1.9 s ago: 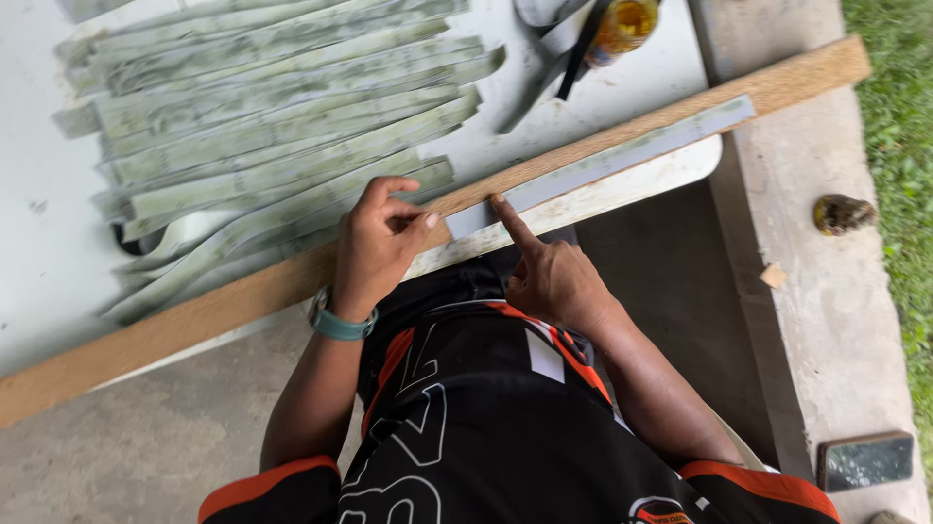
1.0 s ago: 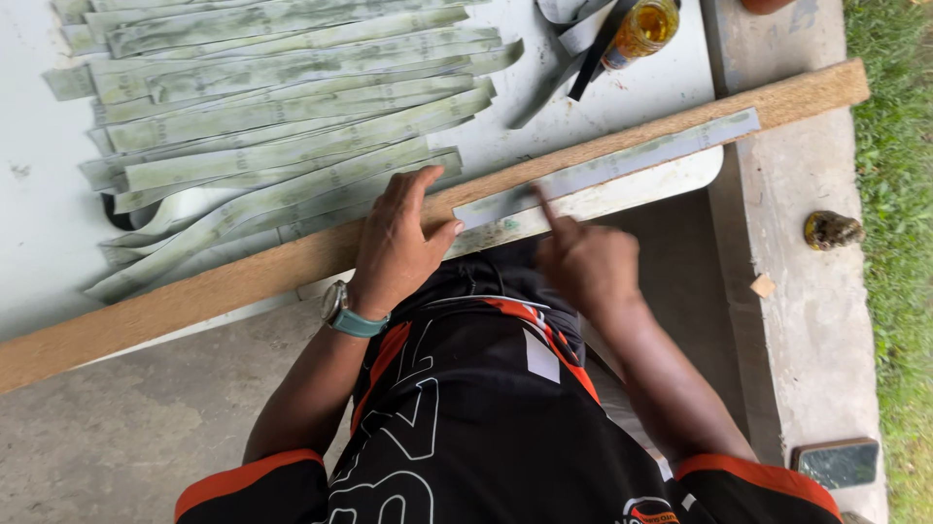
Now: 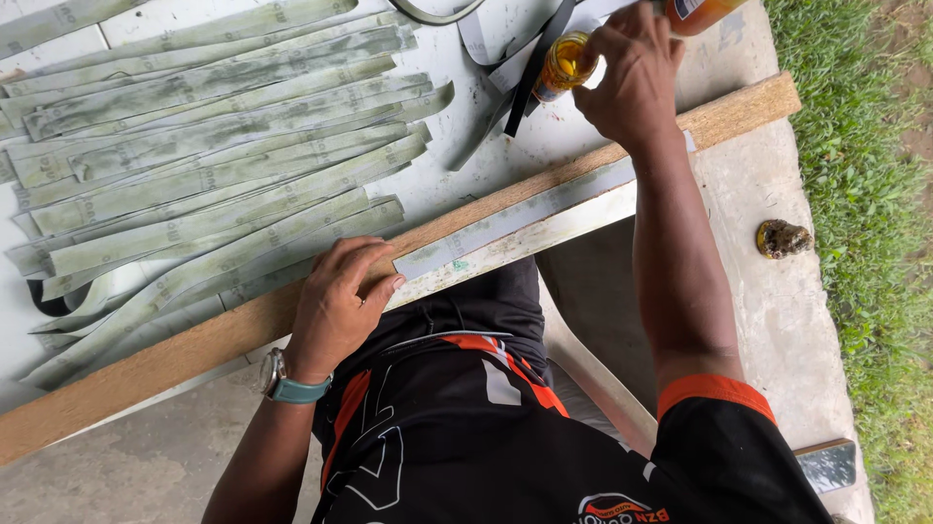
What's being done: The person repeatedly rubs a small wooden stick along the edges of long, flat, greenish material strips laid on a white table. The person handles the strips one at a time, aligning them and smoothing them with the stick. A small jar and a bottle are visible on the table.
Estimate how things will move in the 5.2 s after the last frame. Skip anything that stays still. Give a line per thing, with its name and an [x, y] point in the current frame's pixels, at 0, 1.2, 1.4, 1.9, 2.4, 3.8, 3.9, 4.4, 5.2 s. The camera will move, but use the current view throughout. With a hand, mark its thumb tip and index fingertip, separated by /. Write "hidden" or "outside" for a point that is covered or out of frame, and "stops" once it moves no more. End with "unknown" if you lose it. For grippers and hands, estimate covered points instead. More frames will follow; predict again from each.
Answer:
grey-green flat strip: [542, 205] [557, 224] [553, 223] [536, 228] [537, 208] [552, 216] [551, 215] [563, 213] [547, 208]
left hand: [401, 281]/[387, 247] [383, 273]/[376, 251] [376, 272]/[370, 257] [387, 284]/[374, 263] [398, 294]/[380, 259] [399, 281]/[388, 250] [398, 277]/[386, 247] [410, 271]/[394, 237] [401, 268]/[386, 236]
right hand: [589, 91]/[589, 71] [460, 321]/[441, 280] [449, 318]/[425, 280] [552, 213]/[558, 178] [612, 96]/[572, 64] [702, 228]/[709, 151] [675, 239]/[688, 158] [578, 285]/[578, 228] [708, 202]/[703, 145]

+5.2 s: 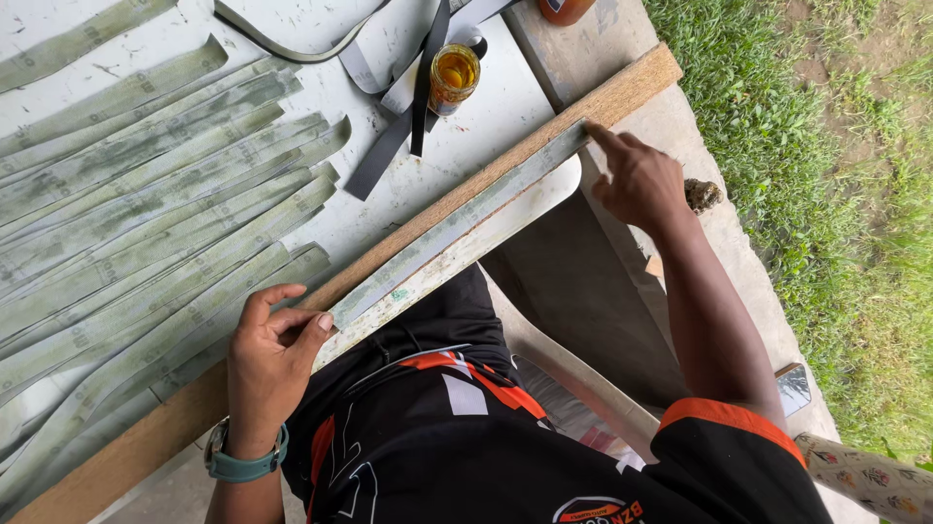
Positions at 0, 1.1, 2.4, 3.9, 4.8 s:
grey-green flat strip: [461, 221] [461, 230] [447, 213] [447, 256] [466, 228]
left hand: [326, 316]/[304, 287] [331, 317]/[308, 288] [325, 310]/[298, 270] [317, 311]/[301, 278] [334, 331]/[319, 315]
right hand: [609, 181]/[592, 130] [529, 203]/[514, 197] [503, 84]/[462, 80] [386, 382]/[347, 310] [520, 253]/[520, 198]

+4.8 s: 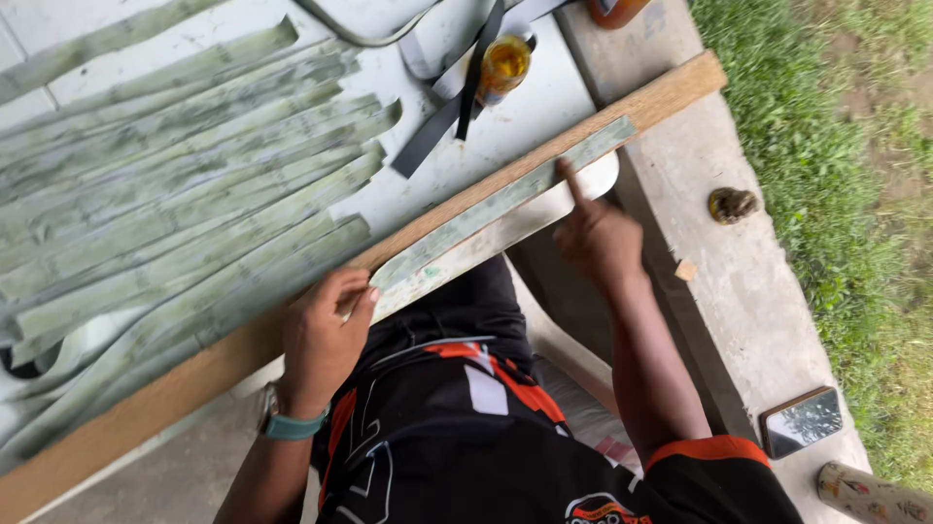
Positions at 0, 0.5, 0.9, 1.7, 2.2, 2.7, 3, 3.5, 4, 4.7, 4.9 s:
grey-green flat strip: [506, 201] [492, 219] [490, 217] [306, 142] [124, 104] [186, 132] stops
grey-green flat strip: [417, 58] [417, 58] [417, 58] [417, 58] [411, 26] outside outside outside outside [497, 237] [497, 225]
black flat strip: [475, 65] [475, 65] [475, 65] [475, 65] [475, 65] [475, 65] [400, 61] [462, 101] [463, 83] stops
light grey strip with dark back: [455, 109] [455, 109] [455, 109] [455, 109] [455, 109] [455, 109] outside [437, 74] stops
left hand: [374, 291]/[362, 275] [372, 291]/[358, 269] [368, 293]/[355, 272] outside outside outside [226, 74]/[225, 57] outside outside [393, 296]/[388, 278] [388, 293]/[382, 277]
right hand: [553, 236]/[557, 181] [617, 190]/[585, 147] [614, 201]/[623, 133] [437, 149]/[382, 56] [313, 20]/outside [405, 63]/outside outside outside outside [646, 162]/[651, 105] [635, 144]/[635, 91]

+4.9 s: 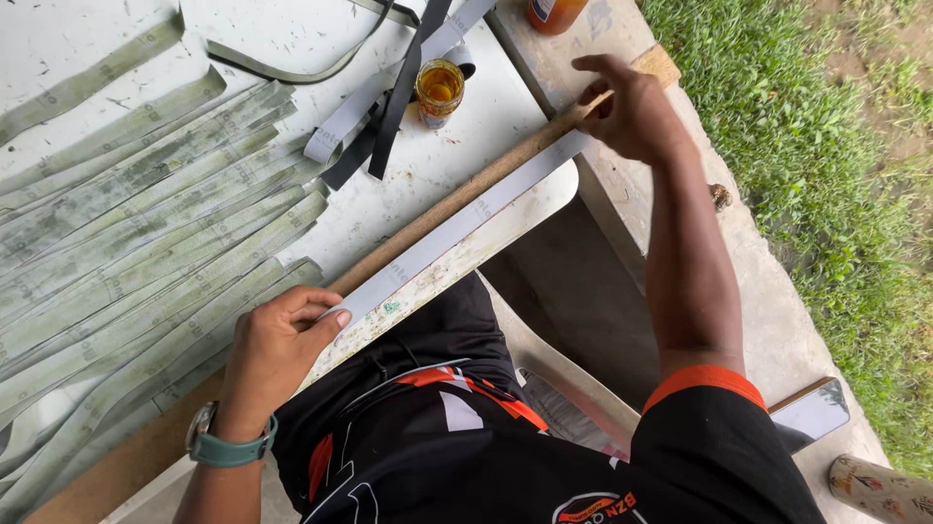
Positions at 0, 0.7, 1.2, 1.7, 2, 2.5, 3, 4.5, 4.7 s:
grey-green flat strip: [459, 226] [459, 226] [453, 226] [458, 218] [460, 219] [460, 187] [467, 205] [478, 189] [480, 188]
left hand: [342, 316]/[336, 299] [331, 324]/[324, 308] [335, 318]/[327, 301] [335, 316]/[327, 305] [333, 318]/[321, 305] [330, 295]/[315, 277] [324, 300]/[313, 280] [336, 298]/[315, 276] [335, 298]/[319, 276]
right hand: [587, 123]/[578, 67] [471, 86]/[431, 83] [545, 116]/[504, 95] [589, 195]/[587, 117] [561, 238]/[542, 150] [472, 290]/[433, 237] [475, 81]/[437, 69] [405, 357]/[354, 304] [405, 350]/[359, 318]

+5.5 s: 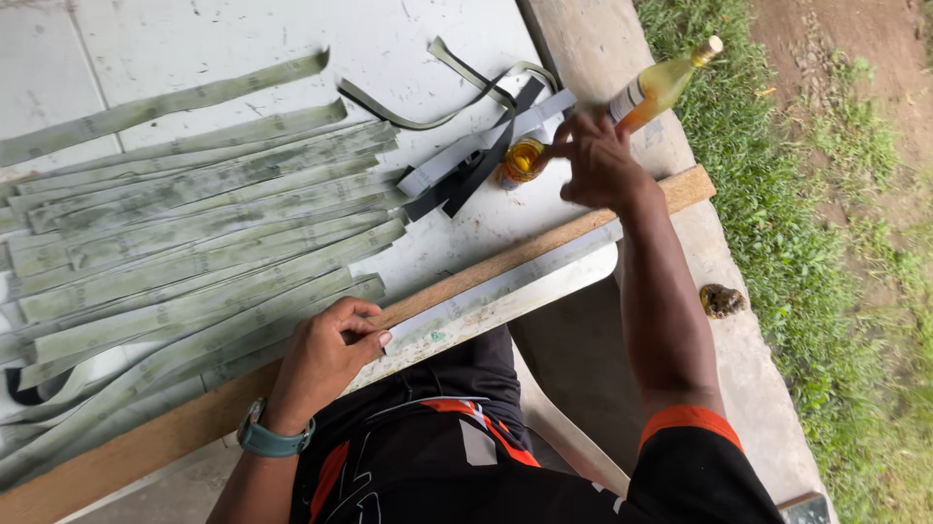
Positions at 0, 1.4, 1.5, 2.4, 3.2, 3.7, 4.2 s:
left hand: [387, 335]/[378, 313] [387, 345]/[370, 319] [387, 345]/[372, 318] [382, 344]/[367, 317] [387, 344]/[362, 313] [358, 344]/[330, 321] [384, 348]/[374, 328]
right hand: [571, 188]/[537, 163] [594, 314]/[606, 242] [574, 323]/[581, 255] [557, 178]/[524, 155] [538, 350]/[535, 263] [437, 408]/[402, 327] [482, 347]/[468, 279]

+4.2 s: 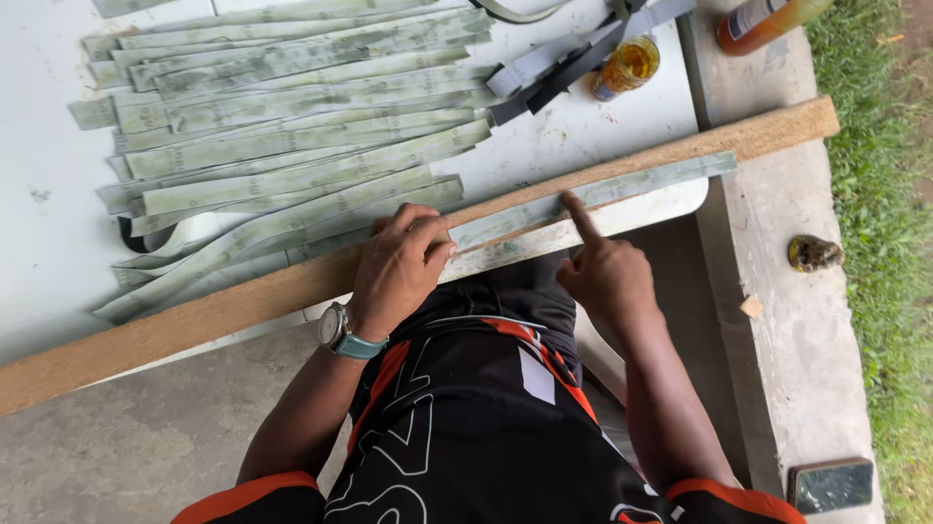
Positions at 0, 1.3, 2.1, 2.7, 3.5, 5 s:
left hand: [451, 246]/[444, 226] [426, 238]/[419, 226] [448, 239]/[445, 226] [467, 256]/[453, 236] [447, 250]/[436, 231] [443, 251]/[437, 243]
right hand: [547, 264]/[545, 192] [587, 272]/[604, 192] [512, 295]/[477, 249] [637, 250]/[620, 201] [623, 96]/[622, 79] [624, 99]/[625, 84]

